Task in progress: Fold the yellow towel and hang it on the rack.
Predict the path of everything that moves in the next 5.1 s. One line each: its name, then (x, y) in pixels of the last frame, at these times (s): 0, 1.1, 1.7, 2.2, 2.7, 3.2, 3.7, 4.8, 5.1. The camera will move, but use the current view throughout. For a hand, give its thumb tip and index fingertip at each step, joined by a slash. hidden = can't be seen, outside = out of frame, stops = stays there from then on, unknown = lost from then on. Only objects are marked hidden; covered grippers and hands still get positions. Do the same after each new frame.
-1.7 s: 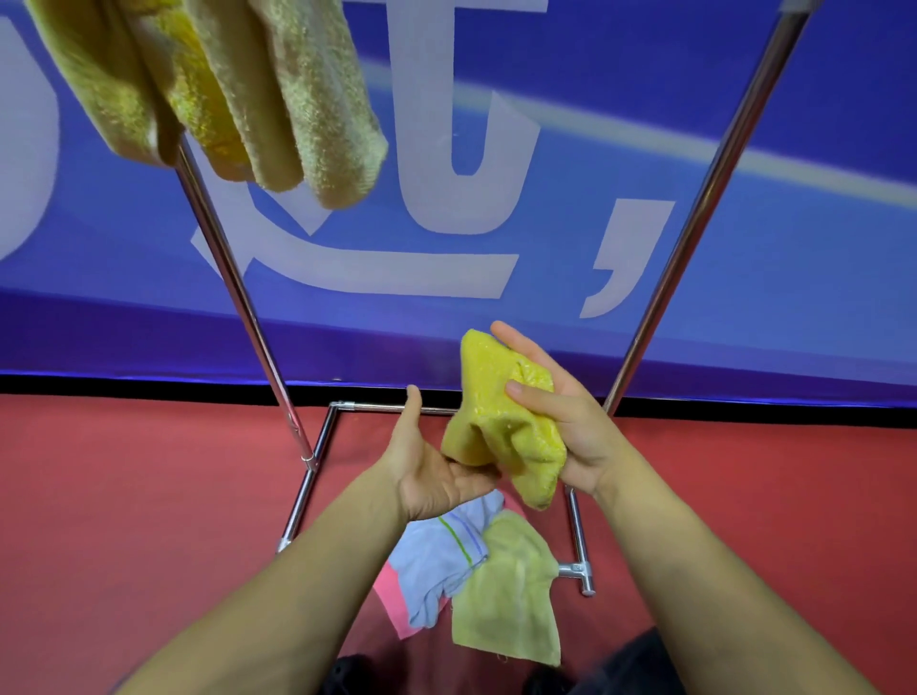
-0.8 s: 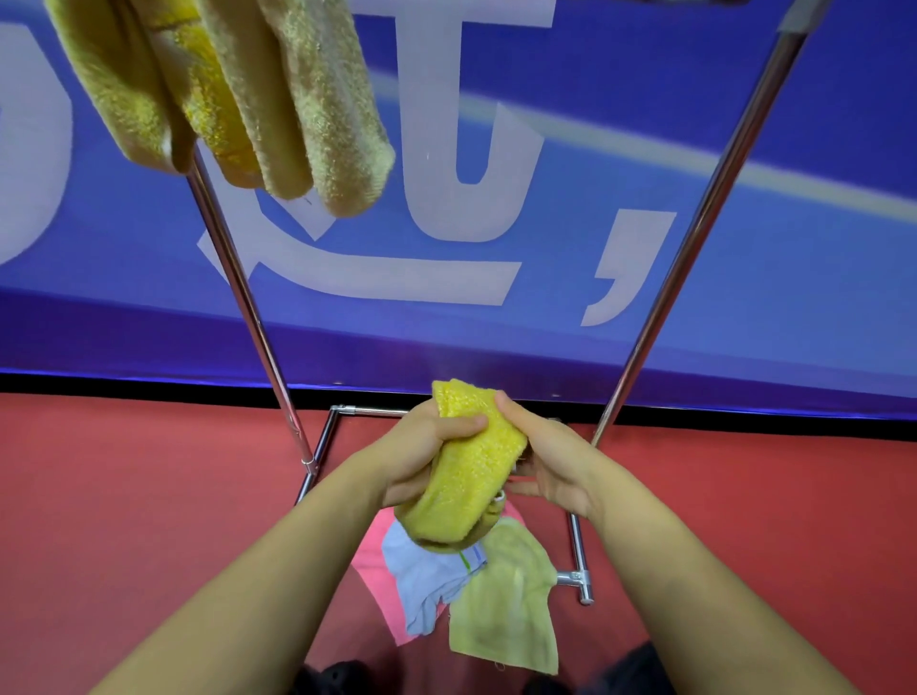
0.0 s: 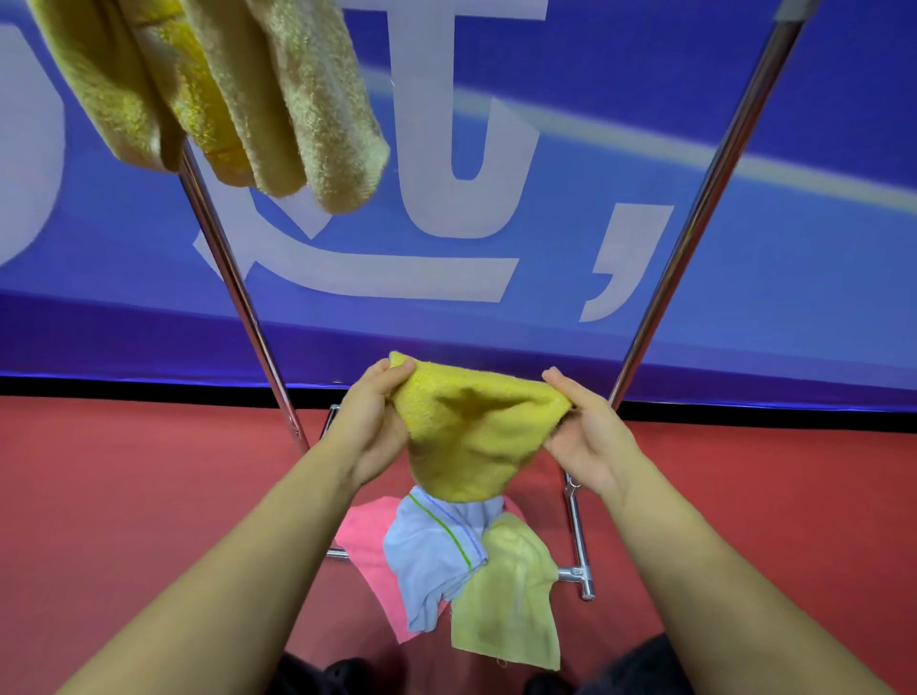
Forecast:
yellow leaf-patterned towel: (473, 424) (463, 421) (454, 422) (468, 413) (469, 415) (471, 424) (476, 428) (472, 428) (467, 450)
left hand: (420, 366)/(411, 370) (384, 349)/(393, 334) (346, 346)/(344, 330) (352, 354)/(349, 342) (354, 357)/(349, 334) (358, 356)/(347, 335) (349, 361)/(345, 367) (337, 365)/(338, 373) (355, 377)/(353, 389)
right hand: (543, 375)/(527, 383) (551, 376)/(558, 353) (588, 372)/(592, 362) (595, 366)/(604, 353) (605, 377)/(610, 358) (599, 391)/(606, 374) (611, 382)/(613, 384) (597, 387)/(604, 389) (579, 388)/(590, 395)

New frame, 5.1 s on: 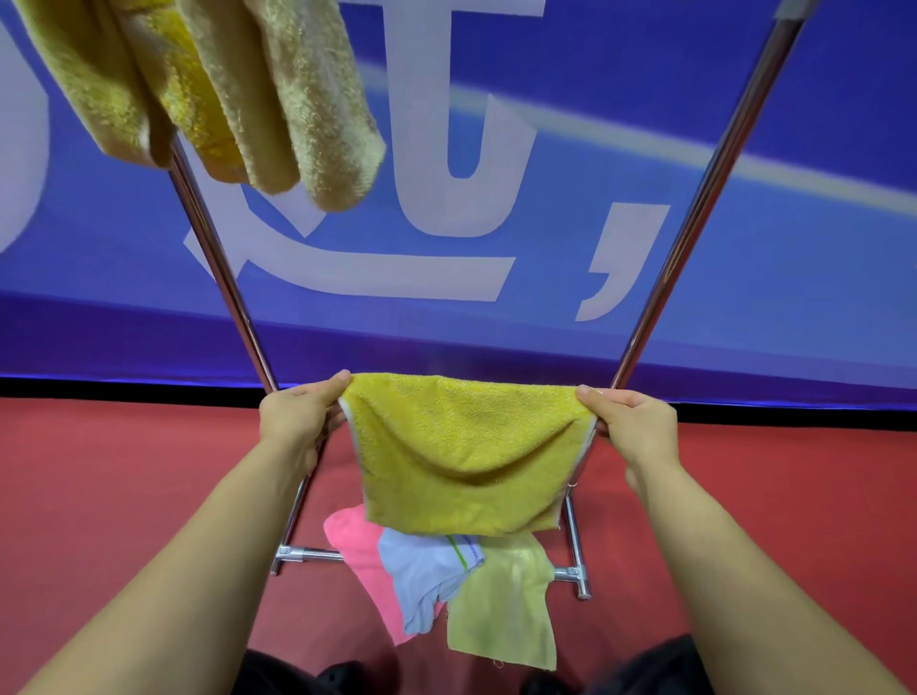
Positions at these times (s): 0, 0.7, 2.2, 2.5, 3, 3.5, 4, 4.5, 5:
yellow leaf-patterned towel: (464, 451) (478, 464) (497, 427) (492, 436) (476, 432) (513, 452) (499, 456) (441, 482) (445, 486)
left hand: (350, 377)/(349, 390) (468, 381)/(466, 384) (464, 439)/(462, 427) (442, 413)/(427, 413) (446, 388)/(437, 363) (476, 445)/(514, 404) (461, 462)/(473, 403) (442, 427)/(443, 395) (424, 419)/(445, 402)
right hand: (577, 389)/(588, 395) (494, 378)/(490, 378) (539, 344)/(539, 344) (554, 352)/(552, 352) (561, 356)/(558, 356) (565, 360)/(560, 359) (528, 373)/(526, 377) (462, 417)/(460, 413) (442, 437)/(444, 422)

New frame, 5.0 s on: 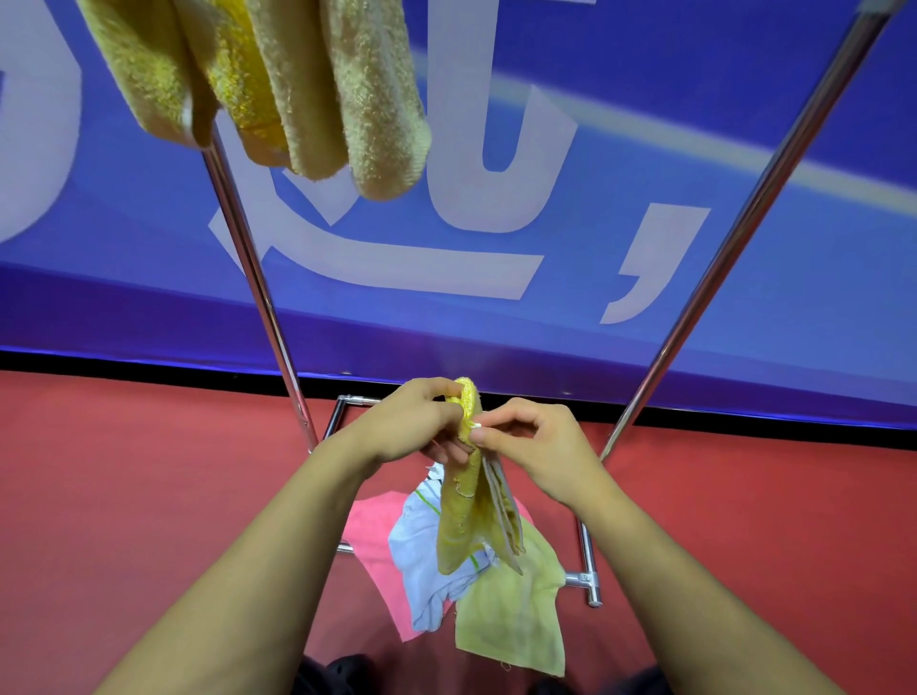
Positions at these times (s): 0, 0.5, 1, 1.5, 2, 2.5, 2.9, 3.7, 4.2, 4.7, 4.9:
yellow leaf-patterned towel: (473, 490) (474, 468) (489, 455) (490, 452) (499, 449) (490, 419) (482, 397) (496, 422) (486, 459) (524, 490) (531, 484)
left hand: (453, 420)/(473, 403) (445, 398)/(458, 377) (490, 386)/(472, 356) (513, 390)/(517, 370) (519, 377)/(525, 350) (511, 333)/(515, 312) (508, 294)/(509, 279) (517, 322)/(516, 327) (452, 356)/(444, 363) (484, 341)/(527, 379) (494, 349)/(552, 402)
right hand: (472, 440)/(474, 424) (489, 412)/(491, 403) (530, 376)/(531, 370) (528, 368)/(526, 354) (479, 419)/(492, 394) (470, 450)/(479, 437) (464, 493)/(466, 473) (474, 460)/(481, 436) (487, 457)/(494, 367) (537, 421)/(527, 346) (549, 416)/(542, 339)

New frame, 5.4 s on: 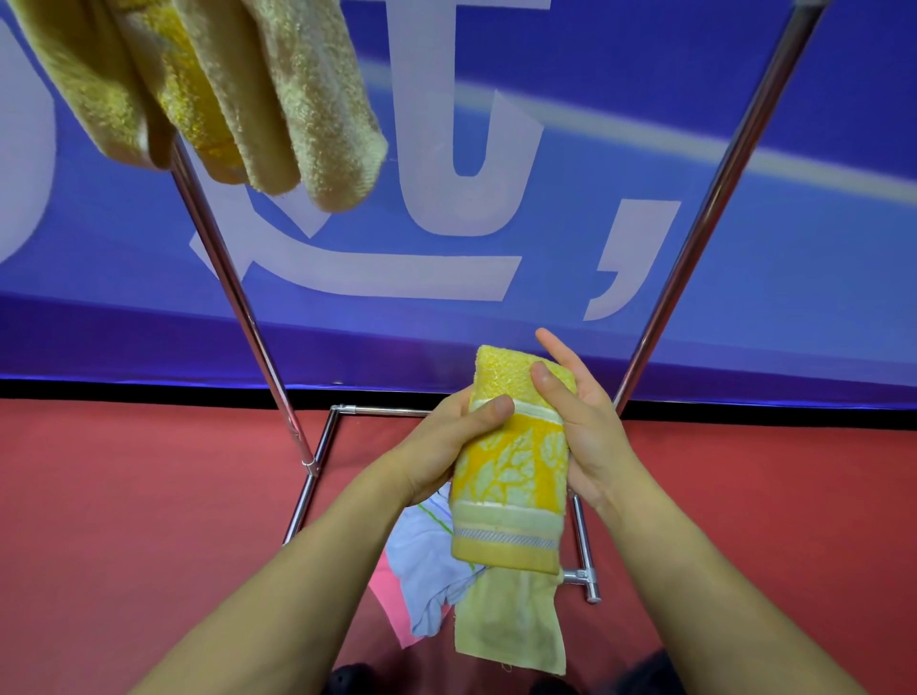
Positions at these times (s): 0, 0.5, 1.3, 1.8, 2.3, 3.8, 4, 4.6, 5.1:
yellow leaf-patterned towel: (512, 459) (502, 462) (465, 478) (479, 485) (517, 471) (494, 376) (490, 313) outside (411, 77)
left hand: (522, 397)/(530, 393) (522, 418)/(523, 410) (501, 438)/(505, 425) (506, 494)/(516, 464) (500, 527)/(516, 488) (467, 355)/(477, 399) (449, 276)/(465, 319) outside outside
right hand: (528, 371)/(532, 334) (516, 379)/(525, 339) (508, 396)/(511, 372) (504, 407)/(508, 410) (542, 395)/(541, 393) (514, 363)/(514, 395) (524, 287)/(514, 310) outside outside

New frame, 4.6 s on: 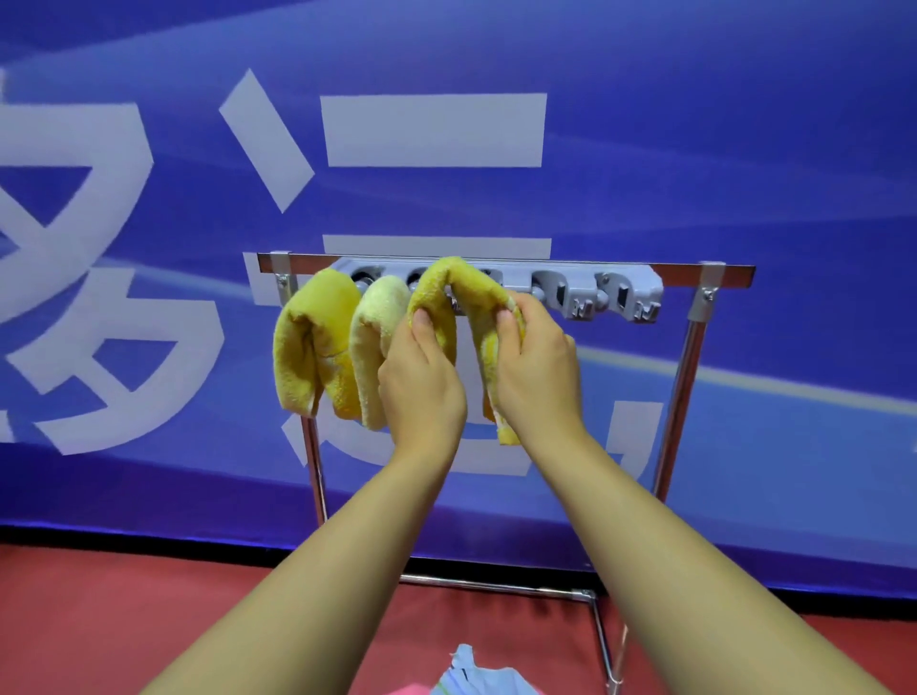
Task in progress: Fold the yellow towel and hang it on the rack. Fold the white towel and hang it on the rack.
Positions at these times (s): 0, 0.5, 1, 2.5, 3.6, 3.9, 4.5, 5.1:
yellow leaf-patterned towel: (466, 315) (456, 348) (459, 358) hidden (459, 403) stops
white towel with green stripe: hidden hidden hidden outside (531, 664) (525, 677) (485, 610) (488, 644)
left hand: (411, 313)/(436, 335) (417, 330)/(444, 337) (439, 403)/(451, 390) outside outside (531, 609)/(528, 631) (485, 538)/(505, 546) (487, 552)/(497, 575)
right hand: (508, 311)/(494, 302) (480, 349)/(469, 348) (487, 402)/(494, 364) outside (558, 547)/(558, 537) (555, 556)/(549, 544) (505, 603)/(546, 568) (487, 612)/(504, 545)

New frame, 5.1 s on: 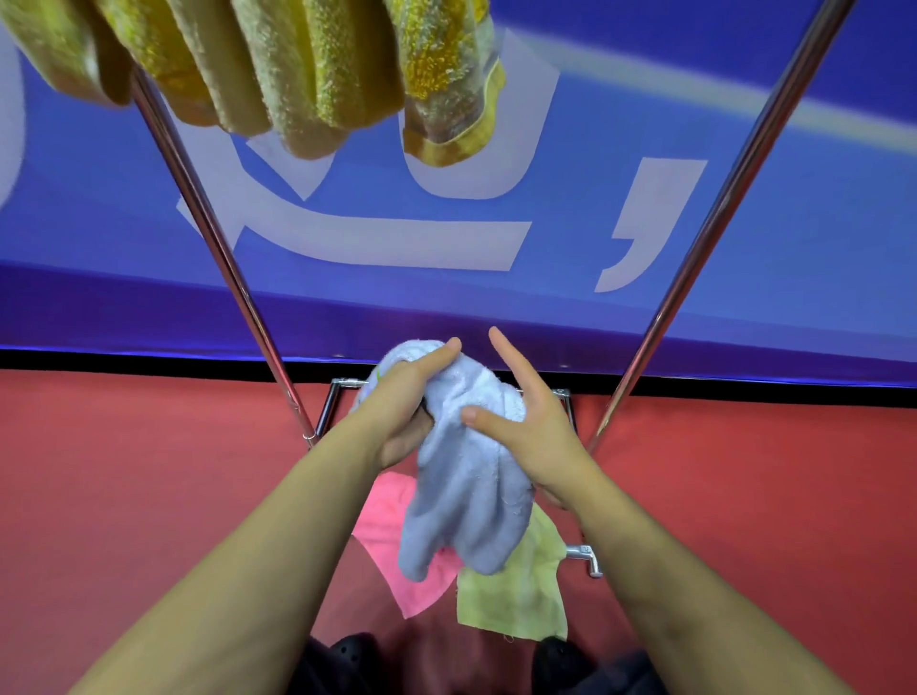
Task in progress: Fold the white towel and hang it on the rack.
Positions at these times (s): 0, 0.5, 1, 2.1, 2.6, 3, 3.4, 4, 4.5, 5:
white towel with green stripe: (463, 451) (488, 433) (491, 426) (470, 440) (463, 433) (482, 441) (481, 464) (479, 440) (486, 425) (479, 408)
left hand: (462, 343)/(476, 372) (472, 365)/(480, 383) (445, 354)/(452, 356) (367, 336)/(349, 355) (363, 359)/(365, 343) (367, 368)/(369, 328) (359, 391)/(368, 386) (364, 386)/(357, 370) (345, 351)/(338, 366) (327, 324)/(332, 325)
right hand: (462, 413)/(487, 335) (509, 372)/(508, 352) (548, 389)/(545, 362) (612, 359)/(600, 354) (615, 373)/(601, 369) (588, 408)/(588, 388) (621, 413)/(614, 421) (599, 432)/(602, 430) (615, 374)/(625, 392) (648, 348)/(632, 362)

